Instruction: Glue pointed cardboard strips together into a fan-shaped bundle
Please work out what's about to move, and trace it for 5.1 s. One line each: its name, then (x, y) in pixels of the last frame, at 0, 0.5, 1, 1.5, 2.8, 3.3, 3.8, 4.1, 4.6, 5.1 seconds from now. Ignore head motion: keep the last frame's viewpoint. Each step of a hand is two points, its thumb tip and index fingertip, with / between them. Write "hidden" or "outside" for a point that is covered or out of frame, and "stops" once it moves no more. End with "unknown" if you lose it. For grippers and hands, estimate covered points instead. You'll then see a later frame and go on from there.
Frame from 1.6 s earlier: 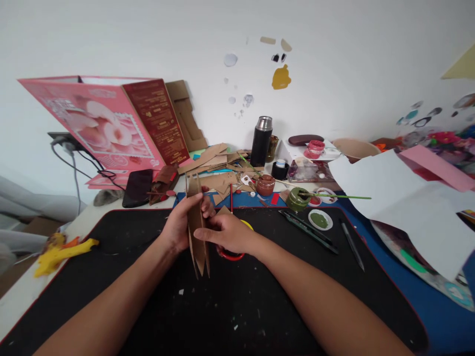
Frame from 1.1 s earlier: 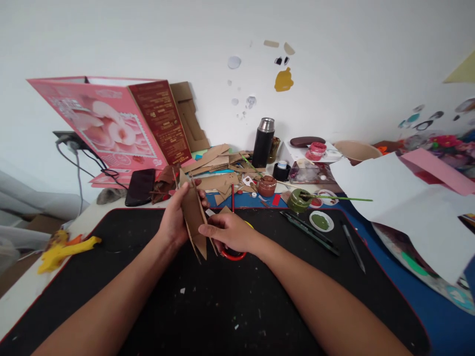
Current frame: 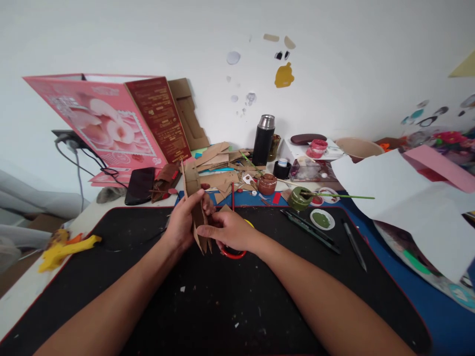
bundle of pointed cardboard strips: (196, 208) (197, 207) (192, 203) (220, 219) (223, 206) (223, 206) (220, 207) (220, 207) (219, 211) (214, 214)
left hand: (207, 190)/(207, 195) (204, 186)/(208, 188) (199, 185)/(203, 187) (236, 204)/(234, 185) (232, 174)/(230, 174) (227, 176)/(219, 181) (225, 177)/(219, 181) (223, 177)/(219, 178) (223, 178)/(219, 181) (224, 179)/(219, 184)
right hand: (192, 231)/(211, 239) (194, 225)/(213, 239) (209, 203)/(215, 221) (228, 181)/(235, 195) (244, 170)/(241, 186) (244, 171)/(242, 183) (241, 173)/(241, 186) (239, 176)/(240, 185) (236, 180)/(237, 189) (233, 184)/(234, 192)

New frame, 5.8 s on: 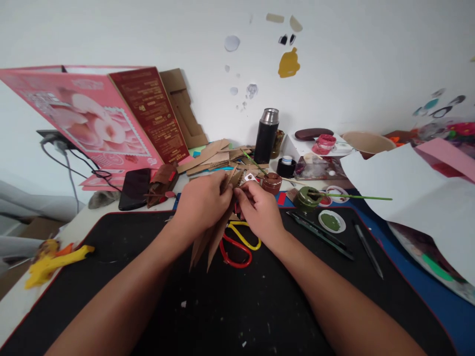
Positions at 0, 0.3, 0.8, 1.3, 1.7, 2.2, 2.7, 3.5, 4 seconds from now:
bundle of pointed cardboard strips: (215, 223) (215, 223) (215, 224) (216, 229) (215, 222) (221, 216) (220, 211) (219, 217) (214, 217)
right hand: (234, 189)/(238, 200) (234, 188)/(238, 198) (240, 179)/(240, 191) (237, 180)/(238, 195) (233, 184)/(233, 195) (238, 180)/(236, 194) (238, 180)/(237, 193) (235, 184)/(236, 195) (234, 184)/(234, 195)

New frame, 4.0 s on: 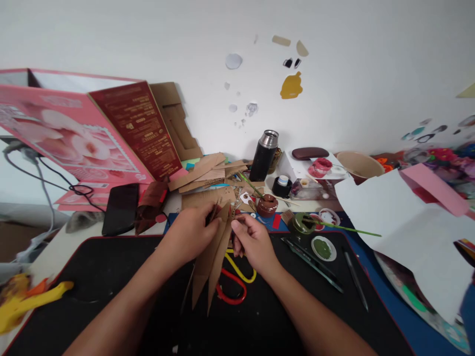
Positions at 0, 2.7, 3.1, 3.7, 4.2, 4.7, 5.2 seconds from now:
bundle of pointed cardboard strips: (210, 255) (177, 253) (185, 233) (193, 241) (212, 256) (219, 254) (198, 235)
yellow hot glue gun: (24, 302) hidden (239, 222) (249, 217) (254, 214) (260, 211) (259, 207)
left hand: (217, 218)/(215, 223) (188, 203)/(190, 203) (187, 194)/(185, 196) (197, 202)/(203, 198) (226, 219)/(230, 212) (239, 236)/(238, 206) (226, 210)/(220, 185)

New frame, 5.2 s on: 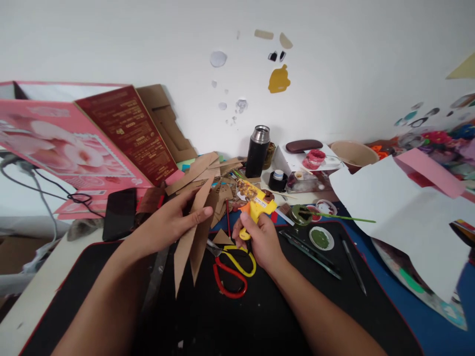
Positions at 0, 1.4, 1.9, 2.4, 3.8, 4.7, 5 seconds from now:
bundle of pointed cardboard strips: (193, 233) (193, 238) (190, 241) stops
yellow hot glue gun: (255, 203) (248, 215) (247, 214) (245, 214) (246, 213) (249, 212) (250, 211)
left hand: (218, 206)/(214, 183) (219, 217)/(212, 191) (217, 218)/(209, 192) (213, 220)/(205, 193) stops

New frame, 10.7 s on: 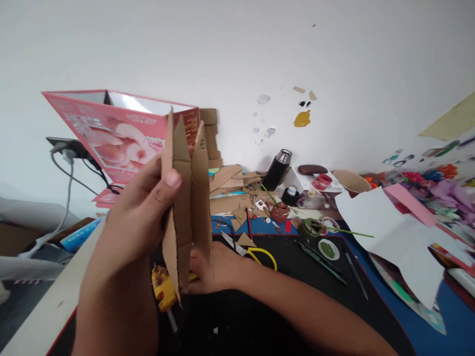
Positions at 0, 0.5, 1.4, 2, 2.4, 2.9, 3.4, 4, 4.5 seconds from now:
bundle of pointed cardboard strips: hidden (236, 233) (251, 245) (249, 240) (249, 241) (249, 244) (247, 247) (244, 251) (242, 251)
yellow hot glue gun: (165, 288) (173, 272) stops
right hand: (180, 292)/(182, 275) (259, 209)/(252, 221) (265, 216)/(266, 226) (267, 216)/(262, 223) (268, 215)/(265, 224) (267, 216)/(264, 224) stops

